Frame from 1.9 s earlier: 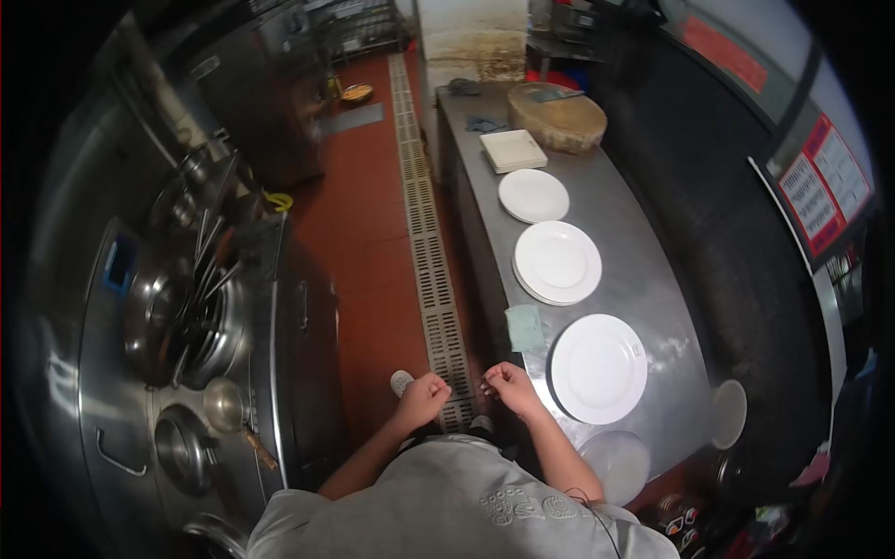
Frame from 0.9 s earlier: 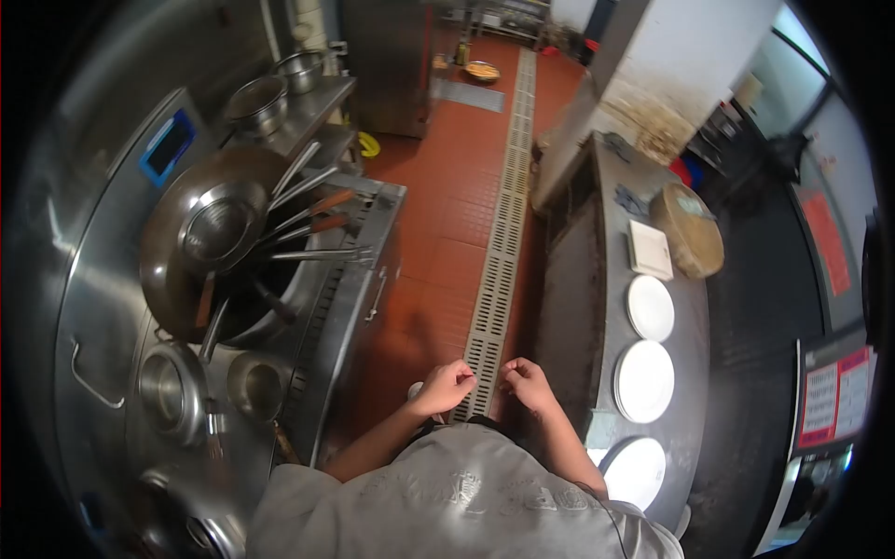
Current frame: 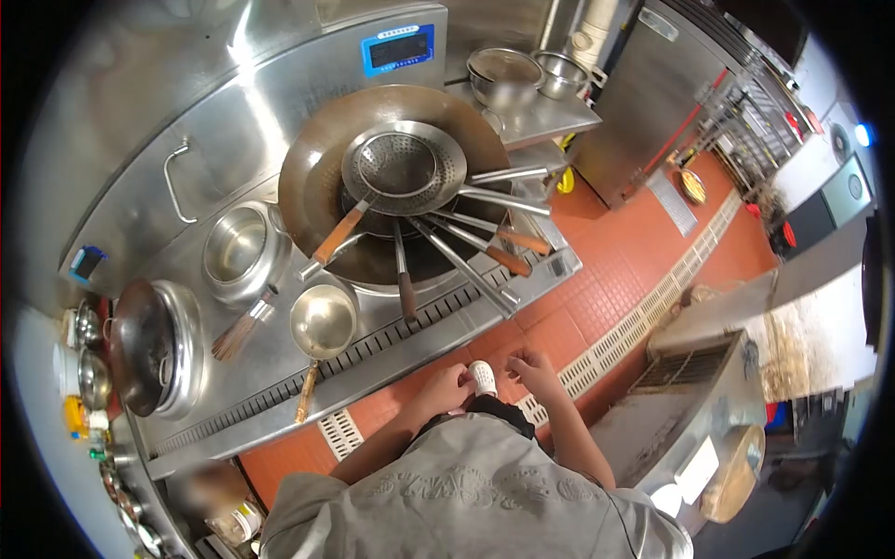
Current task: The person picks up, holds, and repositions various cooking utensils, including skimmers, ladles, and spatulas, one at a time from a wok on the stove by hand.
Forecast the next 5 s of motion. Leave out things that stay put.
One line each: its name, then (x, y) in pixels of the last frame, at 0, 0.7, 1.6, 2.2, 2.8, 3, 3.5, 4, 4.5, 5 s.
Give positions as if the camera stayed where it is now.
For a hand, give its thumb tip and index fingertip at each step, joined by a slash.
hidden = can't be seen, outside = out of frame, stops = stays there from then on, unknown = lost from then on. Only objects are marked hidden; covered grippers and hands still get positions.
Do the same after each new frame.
left hand: (476, 384)/(470, 380) (524, 350)/(513, 352) (539, 342)/(524, 346) (534, 344)/(522, 349) (538, 342)/(531, 345) (535, 339)/(525, 342) (532, 343)/(522, 351) (481, 325)/(480, 321) (338, 246)/(314, 254) (347, 251)/(347, 258)
right hand: (510, 358)/(508, 361) (545, 318)/(544, 324) (546, 311)/(545, 317) (550, 312)/(546, 317) (549, 317)/(546, 322) (546, 314)/(543, 321) (539, 321)/(539, 329) (535, 321)/(538, 331) (526, 318)/(524, 326) (510, 320)/(508, 325)

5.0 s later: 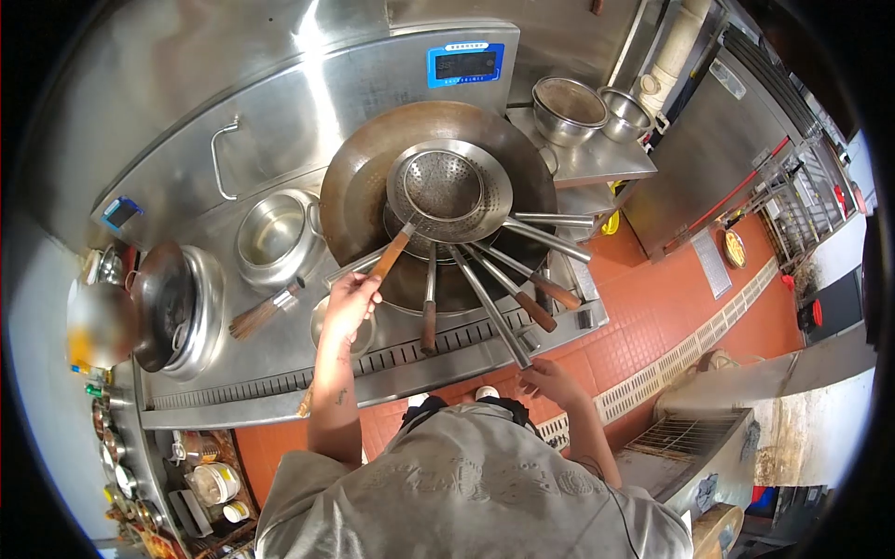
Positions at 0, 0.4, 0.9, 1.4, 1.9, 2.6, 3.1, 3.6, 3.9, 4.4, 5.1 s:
wire mesh skimmer with wooden handle: (439, 190) (439, 191) (443, 187) (460, 171) (476, 205) (278, 309) (210, 414) (180, 441) (154, 399) (155, 335) (167, 314)
left hand: (377, 276)/(376, 282) (392, 284)/(390, 292) (390, 280)/(398, 285) (426, 289)/(437, 289) (470, 389)/(486, 377) (368, 535)/(376, 519) outside outside/(245, 557) (197, 515)/(197, 505) (151, 442)/(159, 434) (133, 397)/(138, 397)
right hand: (523, 371)/(520, 375) (512, 375)/(511, 379) (497, 387)/(496, 388) (517, 399)/(511, 400) (519, 397)/(503, 397) (380, 521)/(366, 515) outside outside (194, 520)/(195, 519) (156, 447)/(157, 443) (146, 423)/(149, 416)

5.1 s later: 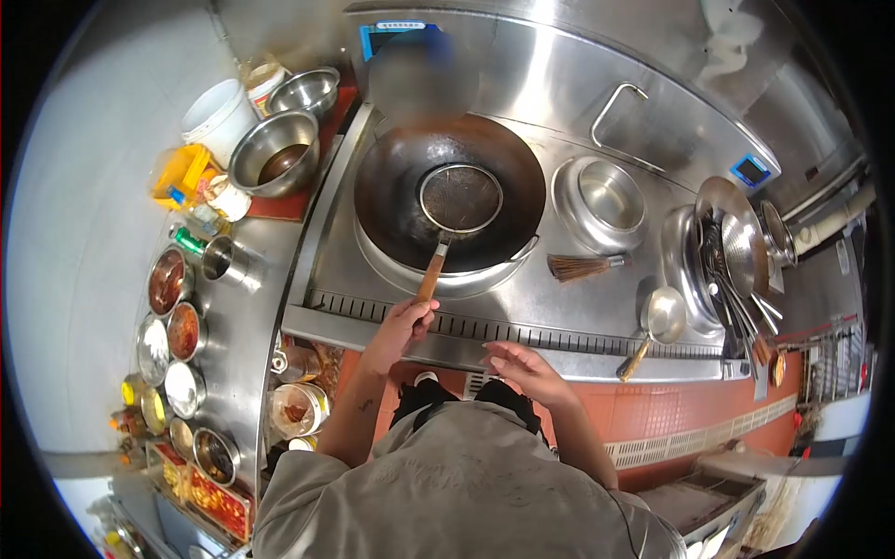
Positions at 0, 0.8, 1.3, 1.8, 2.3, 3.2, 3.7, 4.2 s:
left hand: (426, 305)/(438, 307) (391, 289)/(390, 289) (520, 375)/(517, 376) (651, 474)/(648, 476) (678, 487)/(676, 487) (743, 408)/(742, 409) (745, 387)/(742, 387) (762, 372)/(758, 374)
right hand: (498, 363)/(488, 350) (509, 382)/(506, 368) (586, 429)/(578, 416) (657, 496)/(651, 489) (675, 507)/(672, 502) (757, 413)/(752, 409) (776, 366)/(774, 365) (778, 333)/(776, 331)

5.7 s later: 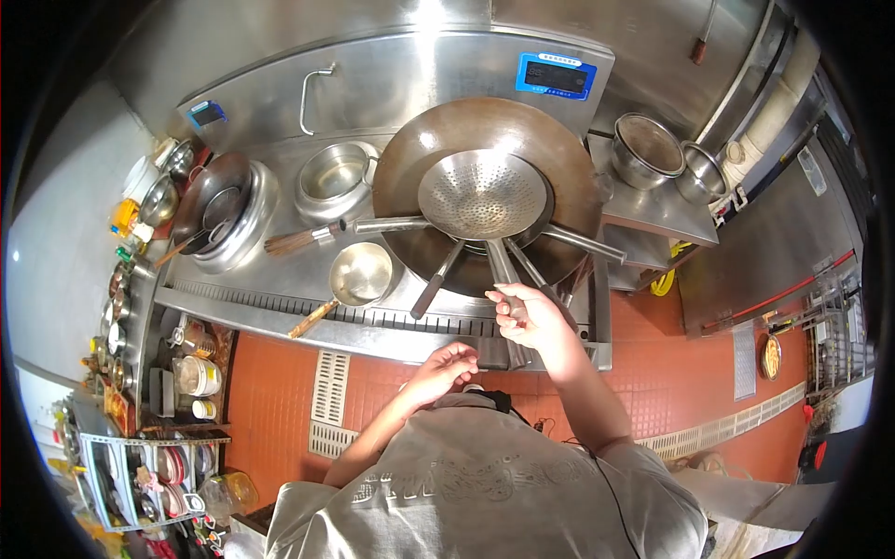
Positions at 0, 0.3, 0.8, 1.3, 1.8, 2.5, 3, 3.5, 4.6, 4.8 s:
large perforated steel skimmer: (484, 197) (483, 197) (480, 198) (399, 190) (242, 250) (167, 335) (161, 260) (192, 218) (212, 204) (214, 205)
left hand: (473, 360)/(477, 358) (463, 371)/(468, 368) (442, 387)/(447, 380) (363, 416)/(371, 409) (264, 442)/(269, 433) (192, 407)/(199, 405) (169, 331)/(174, 327) (171, 291)/(180, 288) (154, 252)/(158, 250) (153, 251)/(157, 251)
right hand: (503, 286)/(500, 297) (502, 300)/(501, 299) (495, 321)/(492, 317) (391, 373)/(387, 360) (256, 415)/(254, 405) (193, 401)/(193, 399) (167, 324)/(168, 321) (169, 283)/(173, 281) (172, 261)/(176, 261) (174, 261)/(177, 263)

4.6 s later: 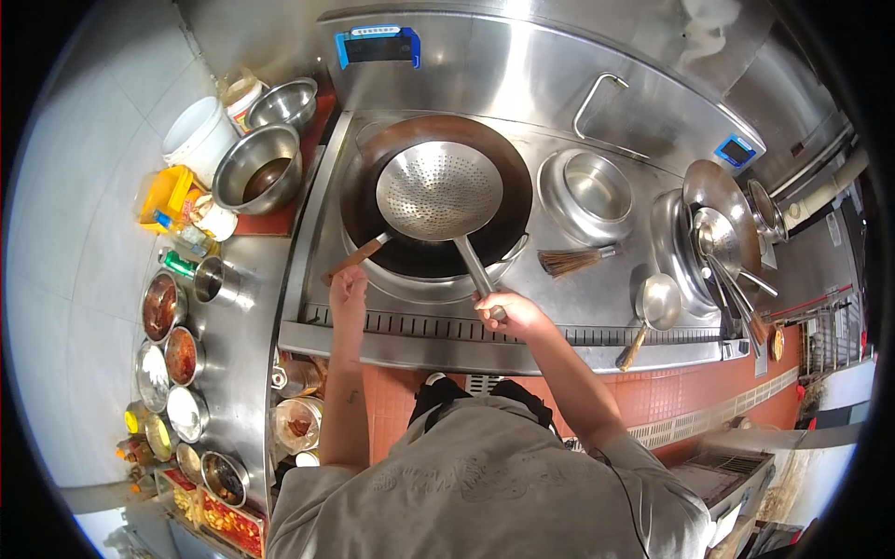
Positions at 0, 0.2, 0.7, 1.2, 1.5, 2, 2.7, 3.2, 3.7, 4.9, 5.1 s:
left hand: (361, 275)/(359, 269) (367, 274)/(371, 273) (481, 310)/(477, 315) (638, 391)/(634, 391) (682, 426)/(680, 426) (714, 448)/(713, 448) (753, 403)/(752, 401) (768, 361)/(766, 359) (767, 337)/(764, 337) (757, 350)/(756, 351) (757, 352)/(756, 353)
right hand: (481, 302)/(477, 300) (481, 302)/(472, 302) (552, 368)/(540, 356) (649, 416)/(639, 416) (688, 449)/(681, 455) (695, 476)/(692, 477) (741, 427)/(735, 431) (759, 372)/(757, 374) (772, 341)/(770, 348) (770, 324)/(765, 324) (770, 324)/(765, 325)

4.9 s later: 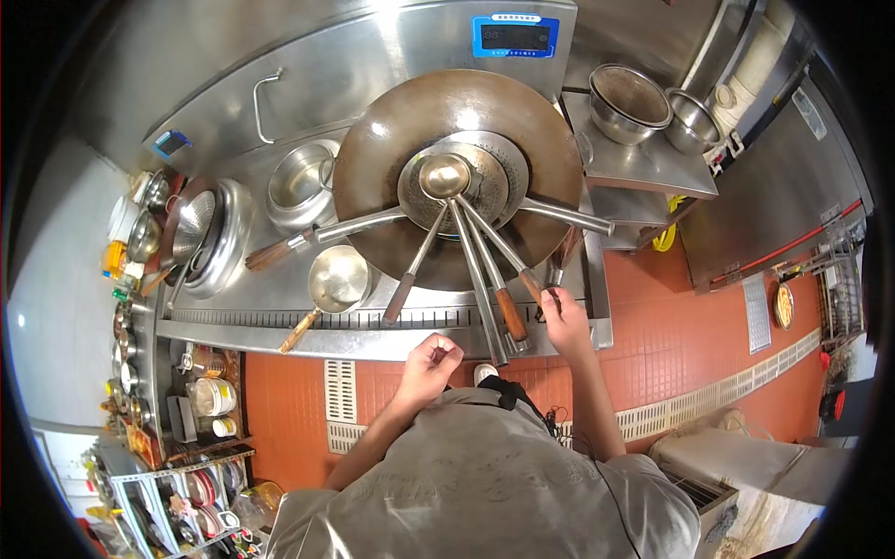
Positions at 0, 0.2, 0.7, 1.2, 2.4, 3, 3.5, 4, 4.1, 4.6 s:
steel ladle with wooden handle: (488, 231) (488, 232) (489, 232) (488, 233) (485, 219) (425, 194) (287, 252) (216, 345) (206, 364) (187, 403)
left hand: (458, 352)/(455, 353) (462, 356)/(457, 357) (429, 336)/(427, 339) (437, 343)/(434, 344) (454, 354)/(452, 352) (408, 376)/(408, 376) (321, 424)/(323, 419) (247, 460)/(248, 440) (235, 468)/(236, 451) (215, 473)/(217, 460)
right hand: (547, 295)/(550, 297) (546, 296)/(550, 299) (544, 297)/(544, 308) (537, 304)/(537, 316) (539, 321)/(539, 314) (485, 329)/(481, 315) (330, 395)/(323, 381) (245, 446)/(240, 440) (235, 455)/(231, 450) (211, 466)/(208, 462)

